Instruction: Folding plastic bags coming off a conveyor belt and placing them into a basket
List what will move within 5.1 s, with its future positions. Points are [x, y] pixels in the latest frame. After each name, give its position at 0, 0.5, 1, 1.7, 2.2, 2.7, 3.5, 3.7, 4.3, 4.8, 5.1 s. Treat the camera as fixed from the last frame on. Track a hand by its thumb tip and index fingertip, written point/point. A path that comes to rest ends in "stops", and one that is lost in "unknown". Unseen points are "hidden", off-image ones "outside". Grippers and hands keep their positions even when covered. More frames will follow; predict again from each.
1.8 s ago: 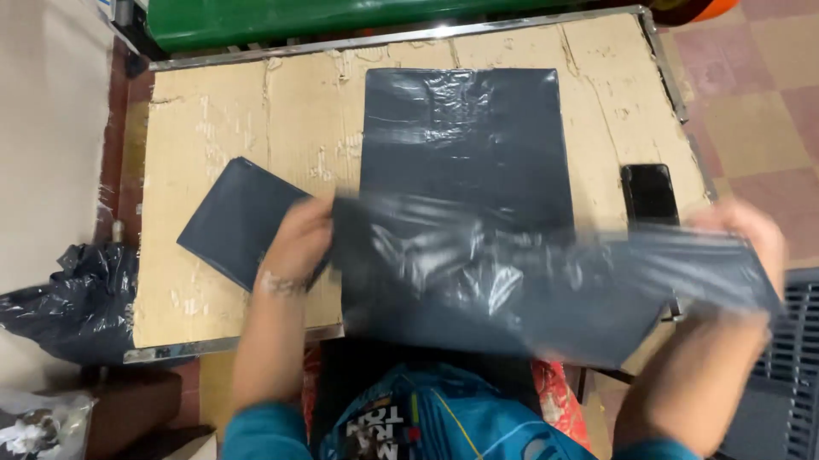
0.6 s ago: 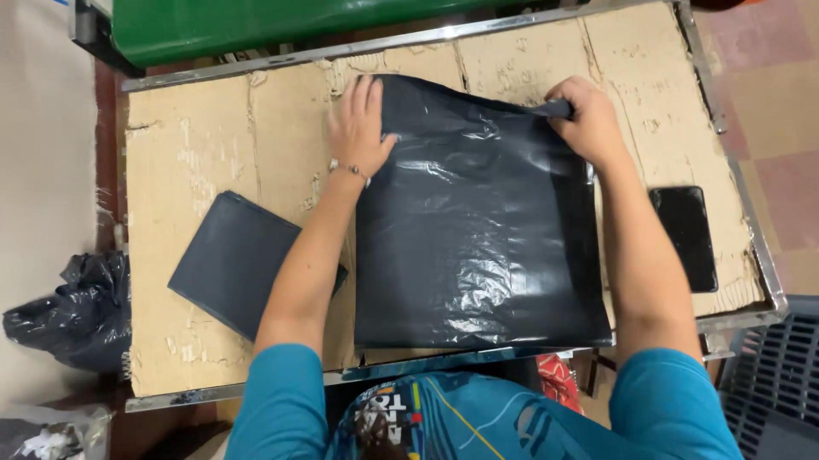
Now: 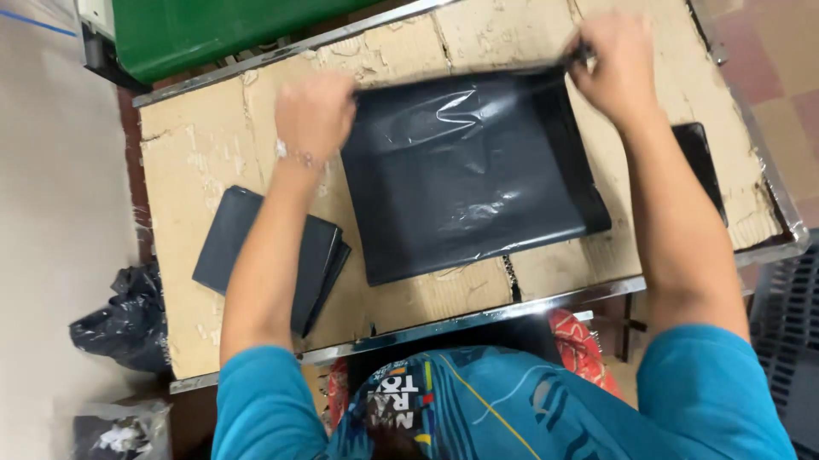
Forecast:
black plastic bag bundle: [471, 172] [476, 191] [478, 186] [555, 192] [568, 212] [267, 238] [290, 257] [286, 297] outside outside hidden
folded black plastic bag bundle: [269, 258] [269, 258] [269, 258] [269, 258] [269, 258] [269, 258] [294, 259] [287, 295] outside outside hidden
left hand: [345, 103]/[345, 102] [435, 288]/[409, 263] [433, 264]/[412, 216] [475, 152]/[489, 168] [529, 166]/[522, 150] [197, 229]/[170, 238] [253, 216]/[235, 206] [265, 284]/[259, 259] [410, 331]/[401, 314] [390, 260]/[389, 254] [363, 247]/[361, 242]
right hand: [582, 70]/[572, 62] [575, 250]/[573, 214] [526, 178]/[538, 145] [599, 255]/[593, 247] [587, 256]/[591, 253] [338, 250]/[343, 218] [330, 265]/[345, 213] [332, 301]/[341, 221] outside outside unknown

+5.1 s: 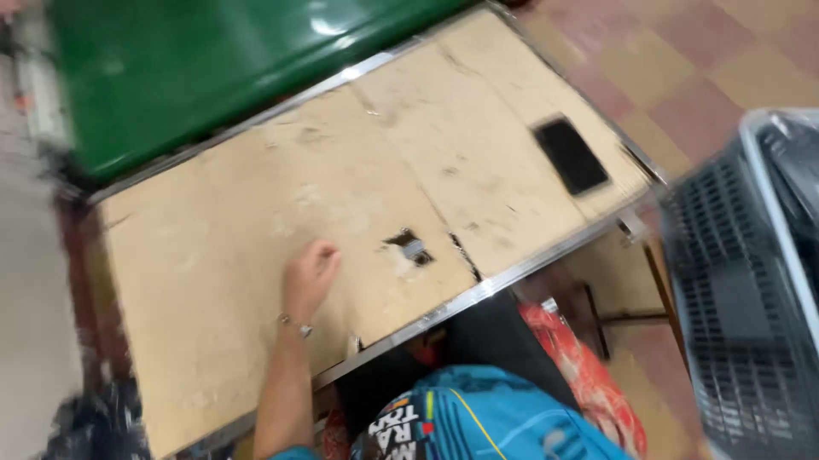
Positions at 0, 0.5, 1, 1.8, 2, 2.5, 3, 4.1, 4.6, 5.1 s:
black plastic bag bundle: hidden hidden hidden [161, 89] [159, 111] [225, 233] [226, 239] [241, 335] [232, 260] [276, 229]
black plastic bag bundle: hidden hidden hidden outside [367, 13] [427, 97] stops
left hand: [339, 252]/[336, 250] [320, 234]/[319, 233] [266, 165]/[263, 167] [189, 137]/[202, 149] [187, 170]/[194, 176] [300, 316]/[294, 315] [293, 287]/[277, 291] outside outside/[45, 268] [161, 261]/[149, 266]

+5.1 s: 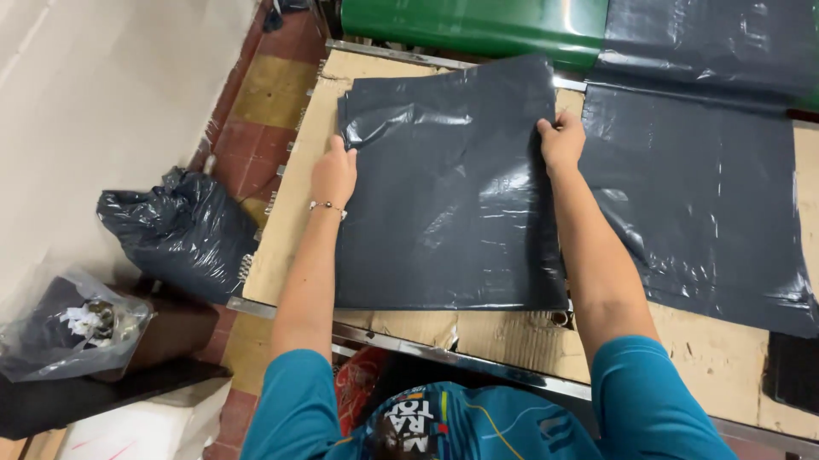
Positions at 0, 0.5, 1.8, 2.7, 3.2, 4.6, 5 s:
black plastic bag bundle: [450, 192] [451, 190] [455, 253] [454, 258] [447, 294] [408, 250] [408, 250]
black plastic bag bundle: [697, 166] [697, 166] [697, 166] [697, 166] [697, 166] [694, 190] [690, 197]
left hand: [354, 152]/[341, 148] [433, 183]/[420, 152] [360, 201]/[350, 189] [403, 319]/[386, 263] [426, 305]/[424, 302] [679, 275]/[671, 288] [671, 317]/[670, 313]
right hand: [540, 122]/[546, 123] [518, 137]/[551, 124] [546, 280]/[543, 281] [502, 241]/[519, 211] [433, 371]/[422, 348] [768, 251]/[818, 264] [778, 265]/[814, 230]

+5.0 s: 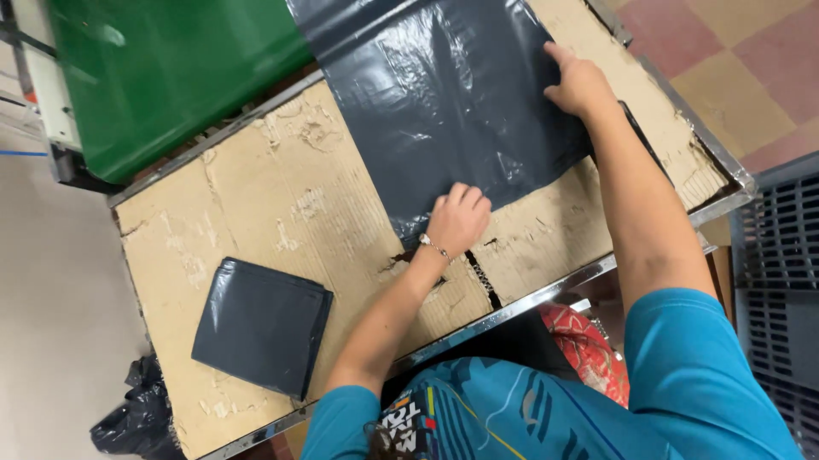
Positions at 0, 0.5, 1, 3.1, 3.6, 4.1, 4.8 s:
black plastic bag bundle: [442, 96] [434, 127] [404, 333] [445, 230] [446, 238] [486, 242] [516, 232]
left hand: [487, 210]/[483, 208] [381, 284]/[380, 266] outside/[297, 456] [353, 258]/[349, 234] [414, 339]/[401, 332] [450, 219]/[458, 236] [465, 204]/[454, 195]
right hand: [548, 92]/[549, 44] [581, 131]/[541, 103] [626, 305]/[623, 289] [557, 212]/[542, 216] [488, 310]/[461, 280] [516, 309]/[504, 306] [553, 281]/[555, 288]

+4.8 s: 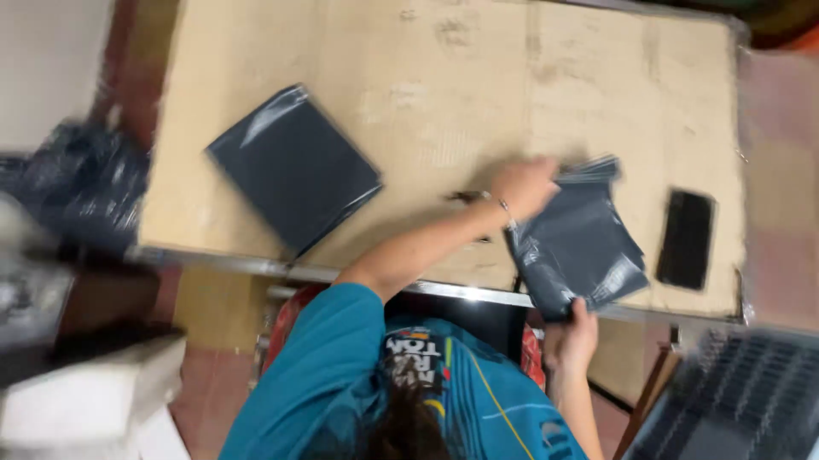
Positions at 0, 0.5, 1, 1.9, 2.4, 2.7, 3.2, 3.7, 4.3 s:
black plastic bag bundle: [294, 170] [294, 170] [304, 166] [387, 232] outside outside outside hidden hidden
black plastic bag bundle: [576, 240] [361, 150] [317, 157] [386, 222] outside outside outside hidden hidden
left hand: [551, 190]/[546, 177] [286, 127]/[249, 126] [258, 112]/[243, 115] [376, 230]/[353, 183] [454, 192]/[453, 184] [431, 179]/[426, 172] [420, 193]/[418, 184] [395, 170]/[390, 161] [375, 27]/[371, 29]
right hand: [574, 296]/[572, 302] [404, 203]/[421, 174] [347, 189]/[358, 177] [429, 249]/[434, 221] outside outside outside unknown

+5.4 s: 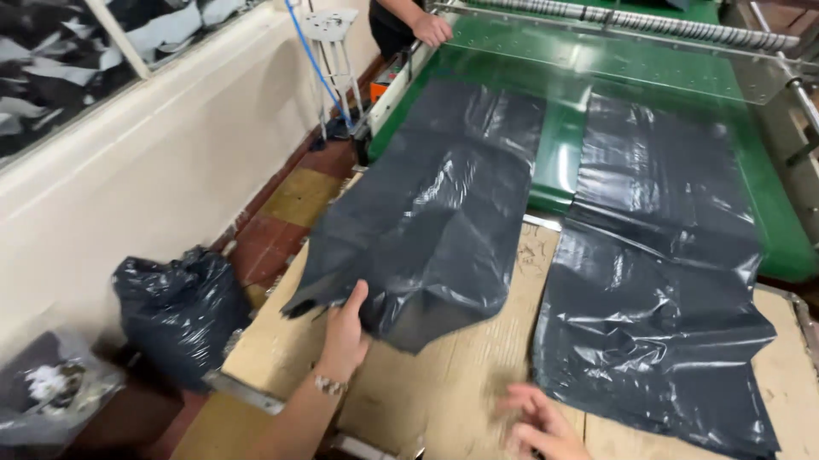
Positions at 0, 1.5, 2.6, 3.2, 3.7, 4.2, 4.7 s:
black plastic bag bundle: [429, 211] [420, 295] [421, 301] [425, 307] [418, 345] [415, 347] [410, 357]
left hand: [363, 282]/[369, 275] [323, 348]/[293, 354] [433, 310]/[426, 282] [405, 273]/[412, 274] [347, 268]/[350, 267] [420, 306]/[415, 277] [341, 403]/[342, 344]
right hand: [535, 414]/[519, 382] [491, 384]/[516, 362] [492, 254]/[523, 254] [496, 244]/[503, 235] [485, 386]/[490, 376] [432, 305]/[434, 287] [449, 342]/[470, 315]

